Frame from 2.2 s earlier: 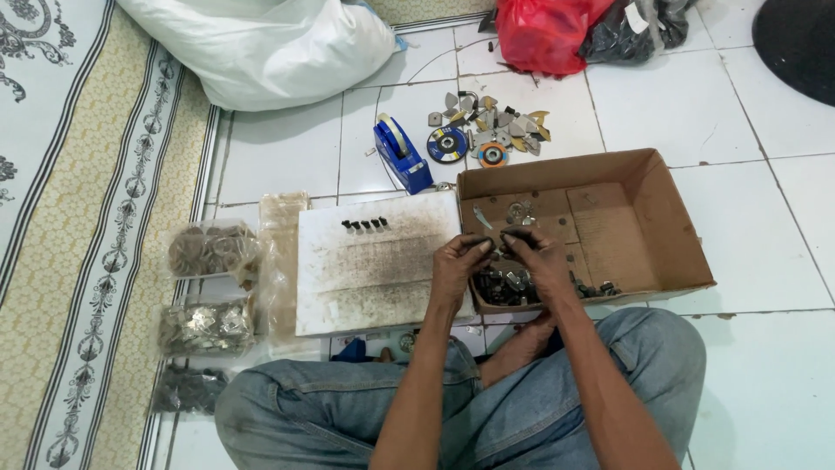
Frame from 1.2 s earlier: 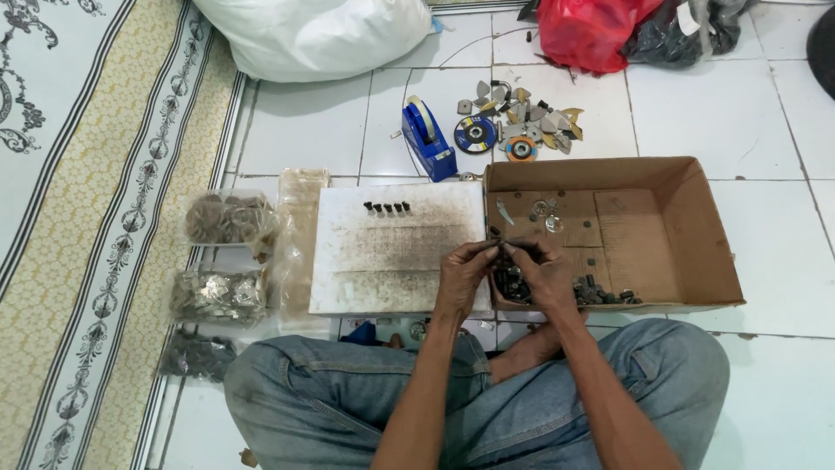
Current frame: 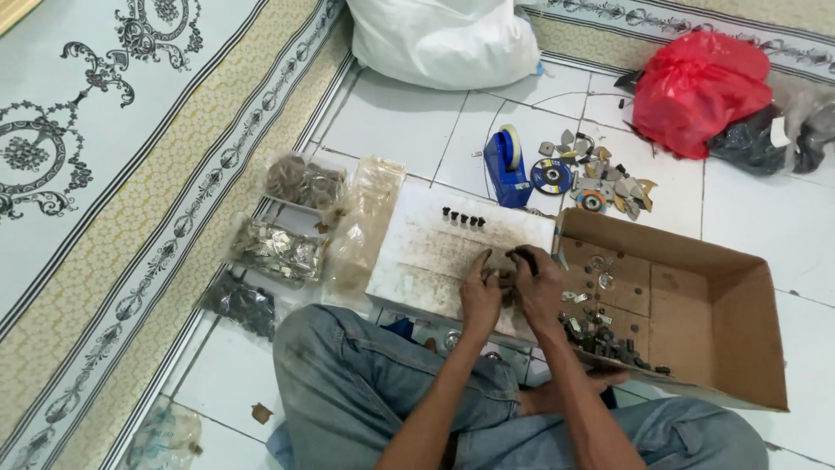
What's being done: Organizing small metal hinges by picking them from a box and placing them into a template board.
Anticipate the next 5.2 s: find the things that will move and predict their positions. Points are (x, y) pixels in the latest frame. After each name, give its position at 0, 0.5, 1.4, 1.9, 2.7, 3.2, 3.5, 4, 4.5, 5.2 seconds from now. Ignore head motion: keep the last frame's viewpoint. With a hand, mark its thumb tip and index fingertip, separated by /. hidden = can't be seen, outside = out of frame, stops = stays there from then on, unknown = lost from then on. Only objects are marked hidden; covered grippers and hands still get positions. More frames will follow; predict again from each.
small dark metal hinge: (510, 256) (490, 225) stops
left hand: (493, 276)/(489, 251) (487, 260)/(484, 230) (534, 252)/(528, 240) (573, 308)/(579, 304) stops
right hand: (518, 255)/(520, 245) (494, 230)/(495, 218) (597, 270)/(596, 261) (613, 305)/(618, 305) (589, 316)/(587, 320) (594, 309)/(595, 297) (609, 308)/(605, 296) (615, 320)/(616, 327) (599, 326)/(608, 315) (619, 322)/(617, 304)

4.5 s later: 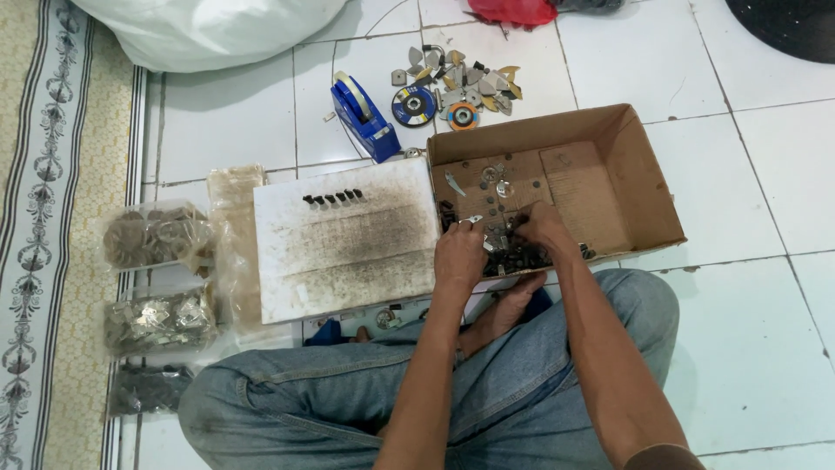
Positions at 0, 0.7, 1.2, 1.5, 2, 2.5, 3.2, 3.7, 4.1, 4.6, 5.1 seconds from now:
small dark metal hinge: hidden hidden hidden hidden hidden hidden (482, 221) (487, 212) (486, 211) (478, 204) (488, 219)
left hand: (473, 243)/(477, 233) (473, 243)/(477, 235) (474, 246)/(477, 229) (473, 248)/(475, 231) (471, 237)/(474, 206) (472, 242)/(473, 232) (482, 228)/(479, 217) (479, 218)/(475, 209) (477, 209)/(472, 205) (471, 202)/(468, 203) (485, 215)/(481, 213)
right hand: (514, 233)/(520, 217) (522, 228)/(517, 210) (508, 211)/(500, 203) (505, 214)/(504, 208) (520, 216)/(515, 207) (483, 241)/(487, 239) (494, 228)/(487, 216) (501, 213)/(499, 205) (496, 212)/(496, 204) (490, 207)/(491, 201) (496, 228)/(493, 216)

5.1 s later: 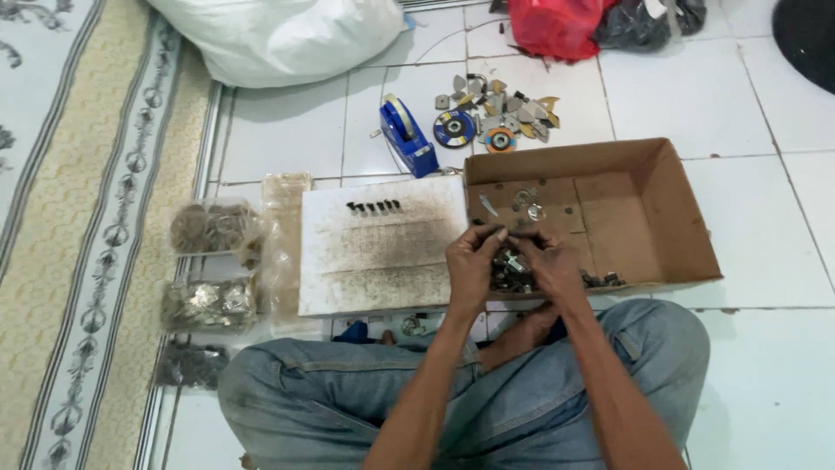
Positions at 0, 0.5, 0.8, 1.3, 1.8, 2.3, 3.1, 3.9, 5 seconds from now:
small dark metal hinge: (508, 235) (444, 243) (413, 216) (407, 205) (410, 205) (409, 204) (396, 206) stops
left hand: (505, 230)/(501, 229) (430, 247)/(432, 243) (409, 243)/(399, 220) (407, 243)/(397, 214) (411, 244)/(398, 213) (410, 245)/(395, 213) (492, 254)/(498, 233) (496, 260)/(498, 259) (495, 261)/(499, 246)
right hand: (516, 245)/(513, 234) (451, 248)/(446, 240) (414, 217)/(406, 209) (408, 209)/(400, 199) (411, 205)/(405, 196) (411, 209)/(400, 196) (539, 247)/(540, 245) (532, 275)/(538, 270) (514, 249)/(517, 238)

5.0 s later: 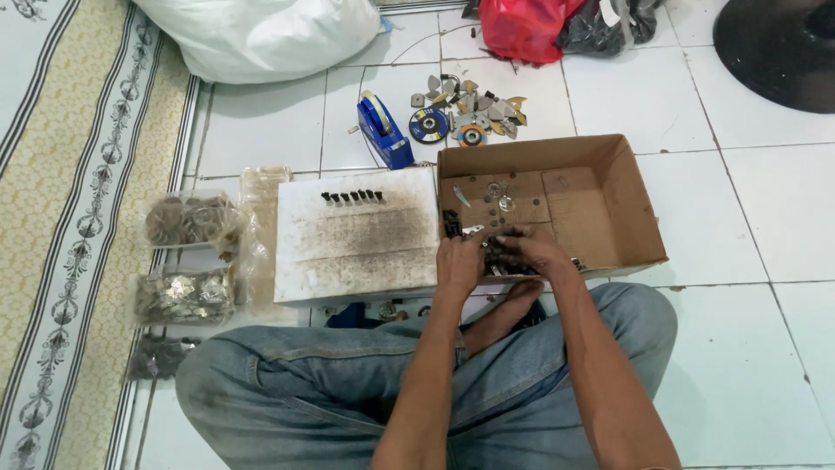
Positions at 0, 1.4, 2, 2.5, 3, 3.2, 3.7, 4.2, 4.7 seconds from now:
small dark metal hinge: hidden hidden hidden (501, 220) (498, 222) (498, 223) (509, 237) (497, 229) (496, 229)
left hand: (478, 251)/(482, 237) (479, 239)/(487, 236) (490, 255)/(490, 255) (495, 222)/(492, 214) (493, 225)/(492, 219) (496, 225)/(493, 219) (507, 241)/(505, 235) (494, 236)/(491, 227) (496, 233)/(495, 222)
right hand: (496, 241)/(499, 231) (524, 240)/(525, 242) (515, 233)/(511, 225) (514, 220)/(515, 211) (507, 217)/(508, 210) (510, 218)/(510, 210) (518, 240)/(518, 231) (505, 231)/(506, 225) (506, 230)/(510, 216)

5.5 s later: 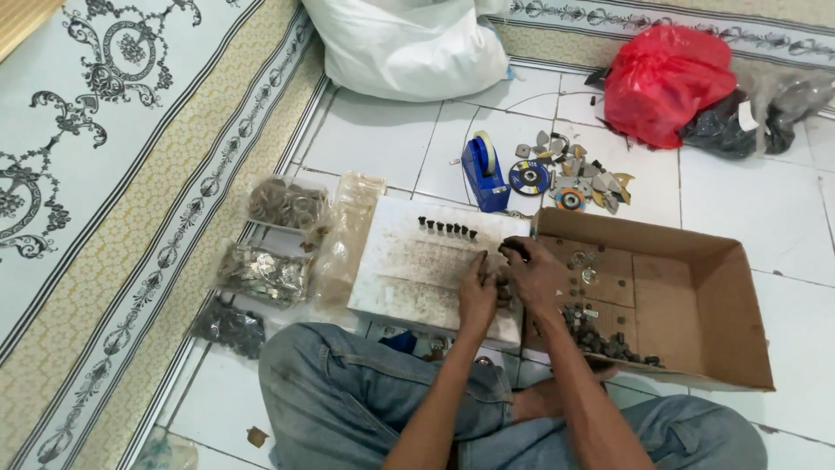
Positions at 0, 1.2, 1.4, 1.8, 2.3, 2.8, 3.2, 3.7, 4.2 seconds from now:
small dark metal hinge: (504, 249) (479, 232) stops
left hand: (491, 275)/(484, 251) (528, 264)/(525, 254) (571, 302)/(578, 283) (553, 312)/(551, 319) (556, 315)/(553, 325) stops
right hand: (508, 248)/(509, 239) (581, 279)/(582, 268) (606, 300)/(613, 293) (588, 301)/(591, 304) (584, 324)/(588, 308) (582, 305)/(589, 299) (588, 307)/(584, 307) (579, 298)/(580, 286) (565, 308)/(562, 291)

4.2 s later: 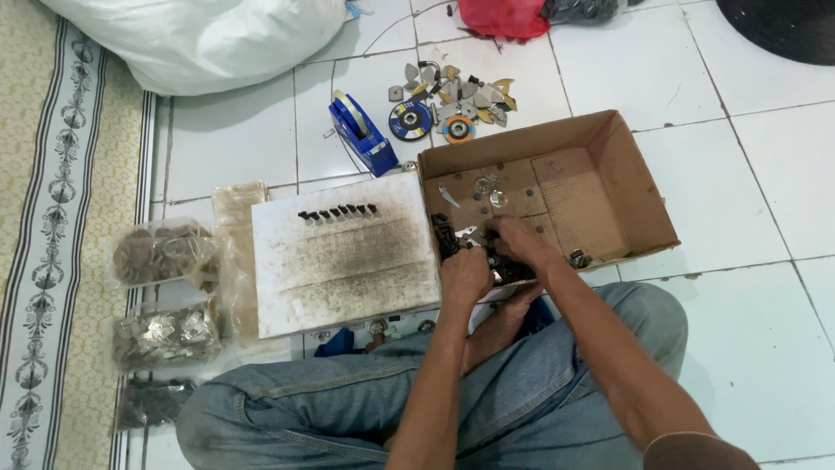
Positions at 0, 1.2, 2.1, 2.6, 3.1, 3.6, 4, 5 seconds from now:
left hand: (476, 263)/(478, 275) (472, 229)/(474, 221) (478, 227)/(473, 216) (475, 228)/(473, 216) (471, 224)/(466, 215) (471, 227)/(468, 221) (468, 232)/(463, 224) (468, 244)/(470, 236)
right hand: (491, 242)/(483, 227) (480, 240)/(479, 223) (490, 225)/(490, 219) (483, 224)/(480, 221) (492, 220)/(492, 211) (480, 222)/(483, 213) (485, 223)/(485, 216) (485, 239)/(480, 232)

